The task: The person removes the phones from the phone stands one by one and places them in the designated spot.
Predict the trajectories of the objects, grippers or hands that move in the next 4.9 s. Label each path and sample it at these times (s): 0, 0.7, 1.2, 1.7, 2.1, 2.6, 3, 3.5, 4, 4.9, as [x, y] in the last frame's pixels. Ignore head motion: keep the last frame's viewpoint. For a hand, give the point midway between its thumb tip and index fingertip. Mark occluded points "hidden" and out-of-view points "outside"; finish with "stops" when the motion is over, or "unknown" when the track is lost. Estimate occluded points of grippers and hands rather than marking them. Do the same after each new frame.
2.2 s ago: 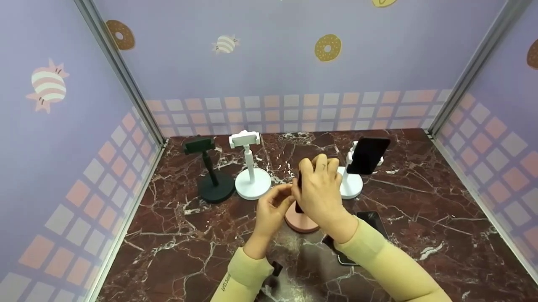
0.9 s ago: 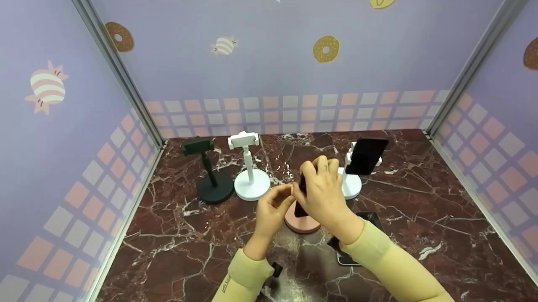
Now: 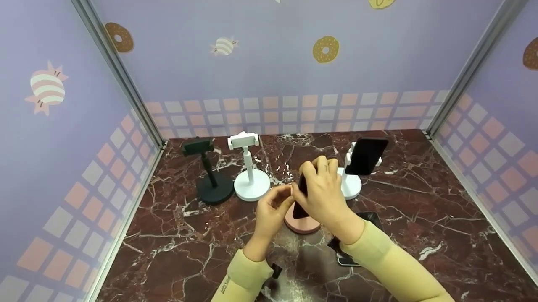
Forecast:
dark smartphone: [305, 195] [302, 196] [303, 195] [302, 193] [303, 192] [303, 190] [304, 189] [306, 186] [310, 183] [319, 177]
right hand: [296, 176] [293, 177] [292, 176] [292, 175] [293, 173] [294, 171] [294, 170] [297, 166] [299, 164] [312, 157]

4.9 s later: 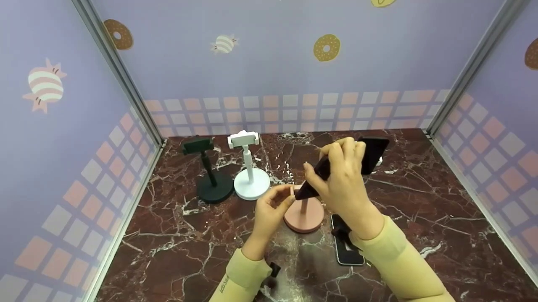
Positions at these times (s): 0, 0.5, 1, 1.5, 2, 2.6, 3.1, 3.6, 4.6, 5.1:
dark smartphone: [320, 176] [329, 175] [337, 176] [345, 178] [349, 182] [353, 191] [360, 200] [369, 210] [391, 223] [394, 228]
left hand: [292, 189] [291, 188] [290, 188] [291, 190] [296, 187] [300, 183] [302, 183] [302, 183] [301, 182] [300, 176]
right hand: [313, 156] [321, 155] [330, 156] [338, 159] [342, 164] [346, 172] [353, 181] [363, 189] [379, 197] [379, 202]

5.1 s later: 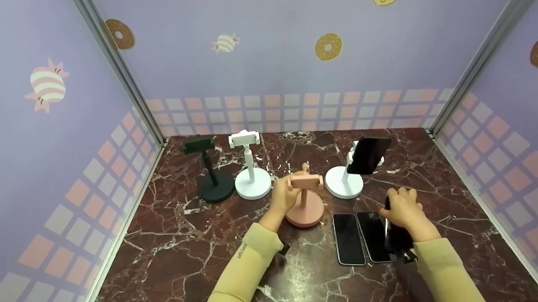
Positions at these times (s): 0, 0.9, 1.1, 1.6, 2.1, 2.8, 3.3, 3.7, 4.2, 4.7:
pink phone stand: [304, 199] [295, 174] [294, 173] [292, 170] stops
left hand: [301, 175] [291, 151] [290, 150] stops

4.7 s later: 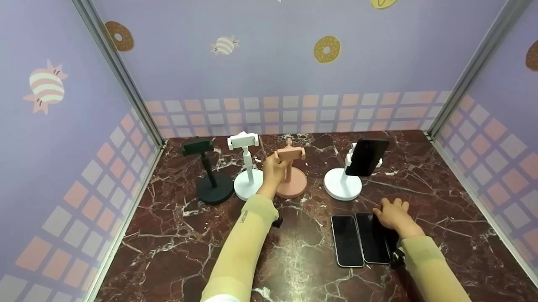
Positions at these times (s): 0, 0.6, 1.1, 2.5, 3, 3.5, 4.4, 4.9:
left hand: [286, 151] [286, 152] [286, 153] [291, 169] [321, 163] [343, 156] stops
right hand: [375, 205] [375, 205] [375, 206] [376, 193] [377, 173] [377, 157] [376, 156] [371, 156]

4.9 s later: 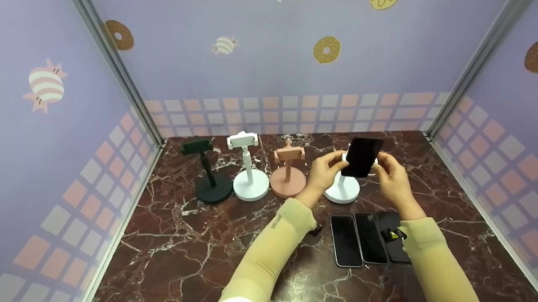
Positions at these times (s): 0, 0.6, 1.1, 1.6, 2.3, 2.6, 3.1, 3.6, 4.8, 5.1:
black smartphone: [361, 158] [350, 160] [335, 171] [319, 185] [314, 193] [316, 198] stops
white phone stand: [343, 180] [333, 186] [319, 199] [307, 210] [304, 215] stops
left hand: [345, 155] [332, 158] [316, 169] [300, 184] [296, 192] stops
right hand: [370, 157] [359, 159] [346, 170] [330, 183] [324, 193] [325, 197] [323, 197] [316, 183] [293, 185] [295, 183]

